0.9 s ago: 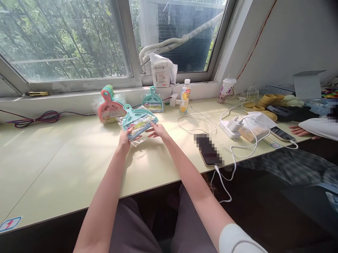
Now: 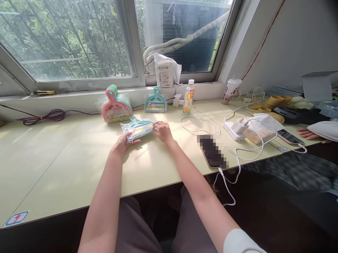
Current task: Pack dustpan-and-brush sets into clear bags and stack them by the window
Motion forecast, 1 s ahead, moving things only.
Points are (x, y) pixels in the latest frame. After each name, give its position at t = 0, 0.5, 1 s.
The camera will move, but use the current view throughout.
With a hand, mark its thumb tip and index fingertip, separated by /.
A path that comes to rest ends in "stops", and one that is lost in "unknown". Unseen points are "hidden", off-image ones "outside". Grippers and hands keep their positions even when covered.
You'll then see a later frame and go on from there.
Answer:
teal dustpan-and-brush set in clear bag: (138, 129) (139, 131) (145, 128)
right hand: (154, 129)/(152, 130) (152, 131)/(153, 131) (155, 131)/(157, 122)

